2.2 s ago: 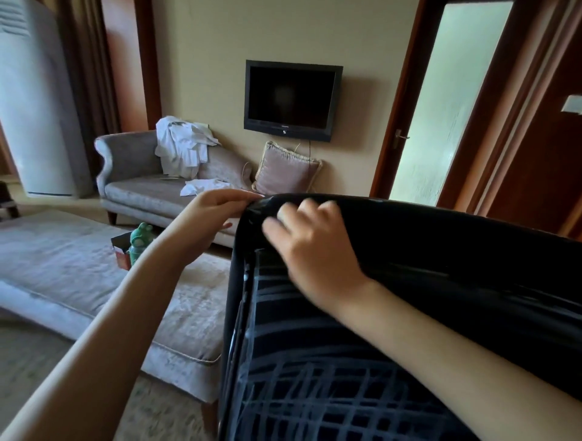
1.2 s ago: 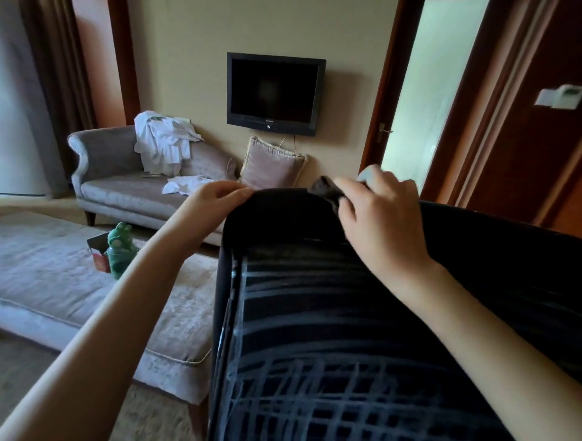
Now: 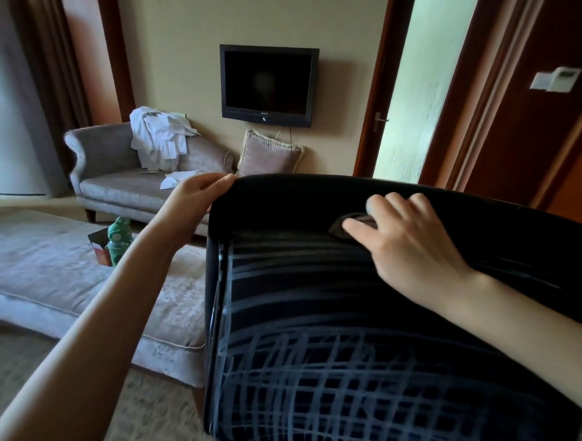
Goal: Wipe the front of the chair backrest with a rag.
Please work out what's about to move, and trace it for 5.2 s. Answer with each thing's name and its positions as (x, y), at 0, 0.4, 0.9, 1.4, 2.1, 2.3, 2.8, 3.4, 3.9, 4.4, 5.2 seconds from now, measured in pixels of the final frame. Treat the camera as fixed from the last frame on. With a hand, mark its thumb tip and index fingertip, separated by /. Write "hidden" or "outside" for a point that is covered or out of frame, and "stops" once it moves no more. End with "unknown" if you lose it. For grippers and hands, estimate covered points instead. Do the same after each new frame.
dark brown rag: (353, 225) (287, 224) (508, 262) (425, 241) outside outside (537, 279) (551, 304) (523, 309) (505, 306) (462, 259)
left hand: (233, 174)/(246, 182) (238, 172)/(250, 166) (408, 180)/(393, 174) (432, 191)/(416, 177) (431, 190)/(411, 178) (427, 190)/(407, 177) (450, 236)/(453, 199) (439, 206)/(440, 190) (431, 199)/(436, 192) (430, 201)/(436, 194) (374, 191)/(362, 174)
right hand: (387, 226)/(364, 223) (314, 231)/(305, 230) (547, 282)/(525, 255) (447, 258)/(436, 249) outside outside (568, 287)/(552, 267) (570, 305)/(551, 291) (547, 315)/(531, 301) (525, 309)/(510, 297) (496, 257)/(471, 243)

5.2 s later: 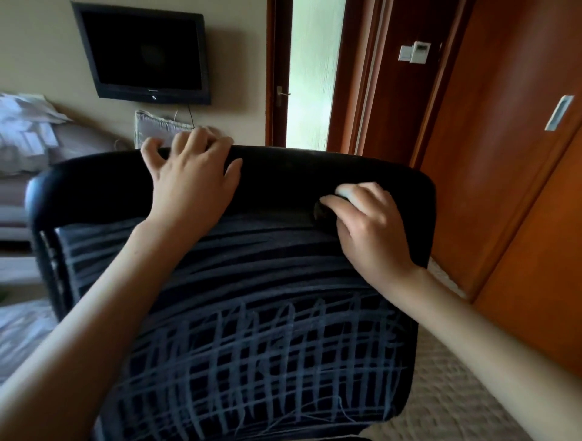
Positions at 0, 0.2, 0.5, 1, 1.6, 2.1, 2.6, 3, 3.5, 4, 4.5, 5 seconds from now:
dark brown rag: (327, 212) (330, 245) (304, 236) (269, 261) (232, 215) (201, 201) (158, 208) (121, 217) (75, 225) (54, 265) (29, 267) (56, 294)
left hand: (237, 158)/(225, 143) (222, 153)/(204, 143) (219, 156)/(201, 139) (202, 157)/(181, 142) (175, 159)/(152, 141) (110, 159)/(95, 151) (104, 159)/(90, 145) (103, 159)/(90, 142) (86, 157)/(89, 143) (46, 189)/(56, 179) (40, 195)/(64, 199) (38, 193)/(59, 198)
right hand: (351, 205)/(332, 196) (348, 242)/(334, 233) (319, 240)/(306, 232) (281, 254)/(273, 253) (254, 203)/(242, 196) (225, 197)/(211, 197) (190, 206)/(171, 207) (144, 209)/(136, 218) (97, 208)/(95, 223) (69, 257)/(72, 269) (53, 247)/(63, 269) (78, 274)/(79, 288)

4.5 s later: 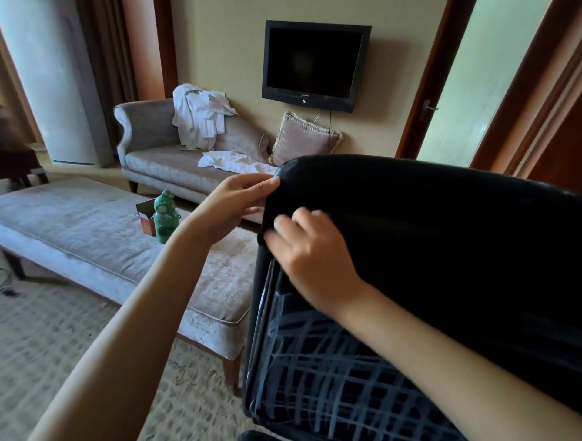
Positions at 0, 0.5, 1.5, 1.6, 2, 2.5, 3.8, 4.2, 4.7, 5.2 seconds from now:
dark brown rag: (266, 236) (276, 264) outside outside outside (508, 319) outside outside outside outside
left hand: (283, 181)/(290, 187) (279, 178)/(289, 185) (473, 208)/(452, 153) (477, 209)/(457, 156) (479, 207)/(465, 158) (479, 209)/(463, 161) (528, 285)/(514, 263) outside outside outside/(576, 338)
right hand: (286, 226)/(284, 245) (294, 253)/(290, 265) outside outside outside (541, 327)/(523, 314) outside outside outside outside

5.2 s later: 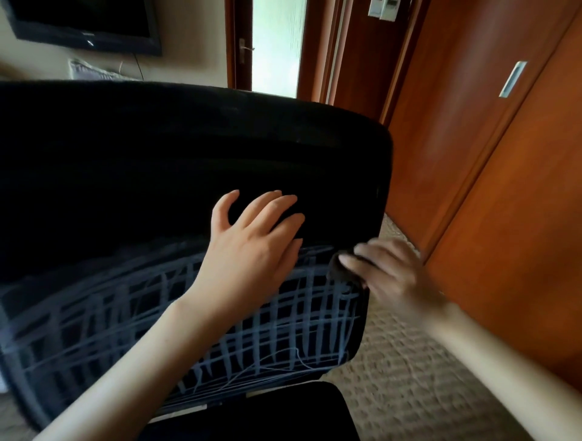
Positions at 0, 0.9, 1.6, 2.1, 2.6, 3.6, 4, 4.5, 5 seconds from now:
dark brown rag: (346, 267) (282, 255) (247, 282) (210, 300) (162, 294) (57, 260) (10, 287) outside outside
left hand: (293, 236)/(294, 216) outside (5, 288)/outside (3, 290)/outside (4, 290)/outside (3, 310)/outside outside outside outside
right hand: (359, 253)/(344, 245) (302, 240)/(284, 235) (270, 265)/(255, 261) (222, 281)/(217, 280) (178, 269)/(174, 272) (91, 226)/(86, 242) (42, 253)/(47, 271) outside/(6, 257) outside

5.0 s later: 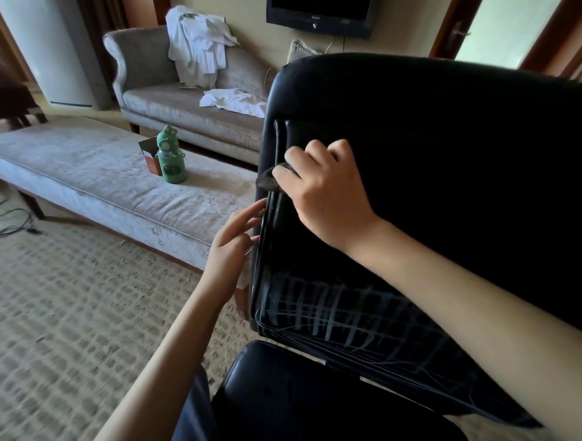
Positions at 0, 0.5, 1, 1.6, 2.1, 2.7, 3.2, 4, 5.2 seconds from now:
dark brown rag: (273, 178) (278, 190) (281, 273) (279, 278) (328, 289) (410, 240) (432, 271) (426, 361) outside
left hand: (248, 242)/(266, 202) (241, 238)/(259, 206) (250, 244)/(260, 240) (248, 251)/(255, 254) (270, 254)/(260, 249) (282, 258)/(261, 248) (285, 259)/(261, 247) (292, 272)/(262, 251) (310, 249)/(269, 216)
right hand: (308, 160)/(298, 180) (306, 179)/(303, 194) (294, 260)/(295, 271) (292, 271)/(290, 280) (344, 283)/(337, 283) (428, 233)/(417, 226) (455, 264)/(440, 256) (452, 351)/(432, 343) outside

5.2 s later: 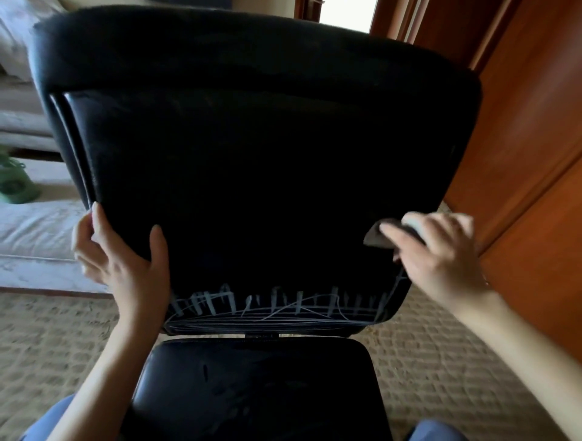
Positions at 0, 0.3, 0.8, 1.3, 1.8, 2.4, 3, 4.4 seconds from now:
dark brown rag: (387, 235) (371, 300) (374, 318) (357, 329) (353, 338) (360, 349) (348, 280) (290, 287)
left hand: (153, 230)/(92, 207) (213, 192)/(174, 154) (353, 178)/(357, 112) (355, 192)/(359, 134) (331, 222)/(340, 176) (361, 334)/(366, 296) (337, 293)/(360, 277) (287, 298)/(306, 286)
right hand: (409, 228)/(388, 220) (388, 291)/(373, 283) (392, 307)/(379, 301) (373, 317)/(362, 315) (366, 325)/(357, 329) (349, 332)/(349, 331) (388, 268)/(414, 265) (389, 269)/(411, 274)

